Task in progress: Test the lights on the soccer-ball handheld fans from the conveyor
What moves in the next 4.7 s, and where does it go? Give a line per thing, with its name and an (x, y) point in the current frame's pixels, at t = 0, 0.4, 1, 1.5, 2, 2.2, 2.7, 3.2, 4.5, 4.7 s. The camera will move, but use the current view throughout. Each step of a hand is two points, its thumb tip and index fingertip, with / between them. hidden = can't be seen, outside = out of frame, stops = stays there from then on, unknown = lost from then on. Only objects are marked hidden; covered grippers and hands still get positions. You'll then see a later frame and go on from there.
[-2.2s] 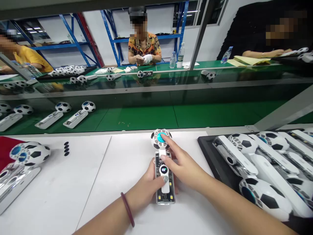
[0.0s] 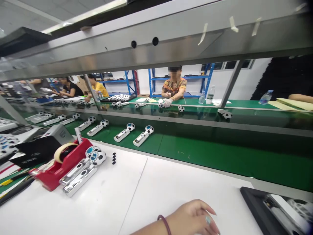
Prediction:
soccer-ball handheld fan: (143, 136) (143, 136) (143, 136) (149, 136) (237, 163) outside (239, 165) (226, 175) (201, 161) (201, 162)
soccer-ball handheld fan: (124, 133) (124, 133) (124, 133) (140, 132) (195, 142) (248, 138) (197, 165) (187, 173) (181, 158) (179, 158)
left hand: (214, 221)/(211, 215) (217, 226)/(214, 218) (155, 144)/(149, 136) (141, 142)/(136, 139) (182, 165)/(176, 157) (204, 179)/(197, 156) (184, 159)/(167, 143) (167, 149)/(173, 151) (175, 164)/(172, 155) (174, 164)/(171, 154)

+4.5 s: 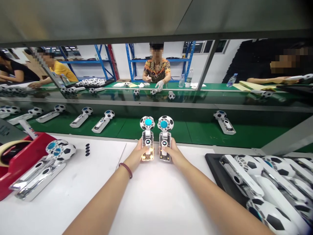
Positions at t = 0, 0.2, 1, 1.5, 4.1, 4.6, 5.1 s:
soccer-ball handheld fan: (165, 138) (165, 138) (167, 139) (168, 138) (200, 118) (228, 118) (228, 118)
soccer-ball handheld fan: (148, 138) (146, 138) (150, 139) (148, 139) (130, 117) (139, 123) (139, 123)
soccer-ball handheld fan: (103, 121) (103, 121) (103, 121) (103, 121) (103, 121) (103, 121) (164, 122)
soccer-ball handheld fan: (81, 117) (81, 117) (81, 117) (81, 117) (81, 117) (124, 118) (131, 110)
left hand: (151, 146)/(150, 138) (150, 146)/(148, 137) (152, 147)/(152, 139) (152, 147)/(149, 139) (133, 121)/(126, 110) (122, 119)/(120, 119) (135, 119)/(132, 119)
right hand: (162, 145)/(164, 139) (162, 146)/(165, 139) (163, 144)/(166, 138) (164, 144)/(167, 138) (188, 119)/(197, 99) (151, 121)/(161, 111) (159, 122)/(165, 113)

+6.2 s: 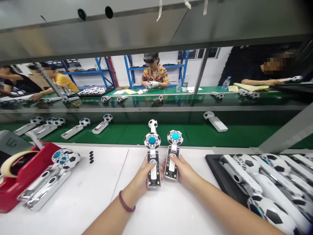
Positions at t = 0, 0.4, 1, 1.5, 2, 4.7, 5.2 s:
soccer-ball handheld fan: (173, 155) (171, 156) (171, 156) (171, 156) (171, 157) (183, 118) (191, 118)
soccer-ball handheld fan: (153, 160) (154, 160) (154, 160) (154, 160) (155, 160) (159, 118) (159, 118)
soccer-ball handheld fan: (102, 124) (102, 124) (102, 124) (102, 124) (102, 124) (102, 124) (145, 121)
soccer-ball handheld fan: (76, 128) (76, 128) (76, 128) (76, 128) (76, 128) hidden (126, 131)
left hand: (157, 161)/(156, 158) (160, 169)/(158, 156) (160, 169)/(158, 157) (159, 168)/(157, 157) (160, 172)/(157, 158) (135, 122)/(133, 120) (125, 133)/(124, 136)
right hand: (170, 153)/(170, 155) (167, 163)/(167, 155) (168, 160)/(167, 156) (169, 162)/(168, 157) (166, 165)/(168, 155) (176, 122)/(177, 114) (140, 130)/(146, 122)

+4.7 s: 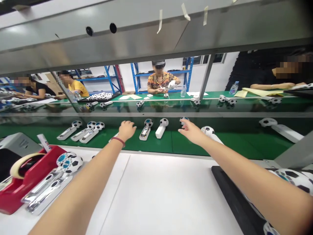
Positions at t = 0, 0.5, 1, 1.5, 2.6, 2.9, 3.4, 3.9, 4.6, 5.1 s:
soccer-ball handheld fan: (185, 125) (243, 133) stops
soccer-ball handheld fan: (146, 129) (150, 128) (150, 124) (207, 178) (188, 169) stops
soccer-ball handheld fan: hidden (129, 135) (130, 132) (152, 184) (155, 166) (159, 170) (161, 170) stops
left hand: (137, 127)/(135, 124) (128, 138)/(126, 140) (133, 137)/(134, 137) (144, 152)/(160, 163) (160, 175)/(158, 165) (164, 182)/(162, 168) (165, 182)/(163, 168) (165, 182)/(164, 169) (166, 182)/(164, 169) (167, 185)/(164, 169)
right hand: (179, 128)/(180, 120) (142, 135)/(149, 127) (151, 130)/(151, 127) (213, 138)/(196, 149) (184, 174)/(185, 162) (184, 178)/(184, 165) (183, 179)/(183, 163) (183, 179)/(184, 164) (184, 179)/(184, 164) (184, 181)/(185, 164)

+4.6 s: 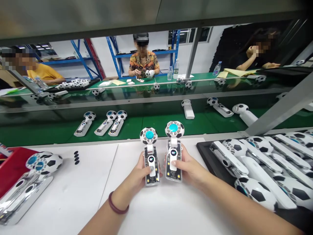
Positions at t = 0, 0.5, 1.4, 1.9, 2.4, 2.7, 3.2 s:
soccer-ball handheld fan: (174, 151) (175, 151) (181, 144) (180, 125) (179, 116) stops
soccer-ball handheld fan: (118, 123) (118, 123) (118, 123) (118, 123) (118, 123) (118, 123) (138, 123)
right hand: (171, 161)/(172, 147) (171, 163)/(172, 147) (178, 150)/(177, 139) unknown

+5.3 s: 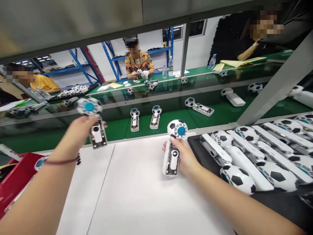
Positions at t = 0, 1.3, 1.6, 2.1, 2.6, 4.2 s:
soccer-ball handheld fan: (94, 123) (115, 128) stops
soccer-ball handheld fan: (174, 148) (170, 153) (154, 158) (145, 154) (145, 151) (147, 151)
soccer-ball handheld fan: (156, 117) (148, 152) (145, 153) (139, 152) (141, 153) (142, 154)
left hand: (103, 118)/(105, 122) (136, 131)/(152, 139) (150, 153)/(148, 148) (146, 157)/(144, 152) (147, 159)/(148, 154) (149, 164)/(147, 150)
right hand: (170, 137)/(170, 140) (177, 139)/(171, 135) (158, 153)/(158, 150) (160, 158)/(160, 150) (160, 156)/(160, 149) (160, 162)/(159, 144)

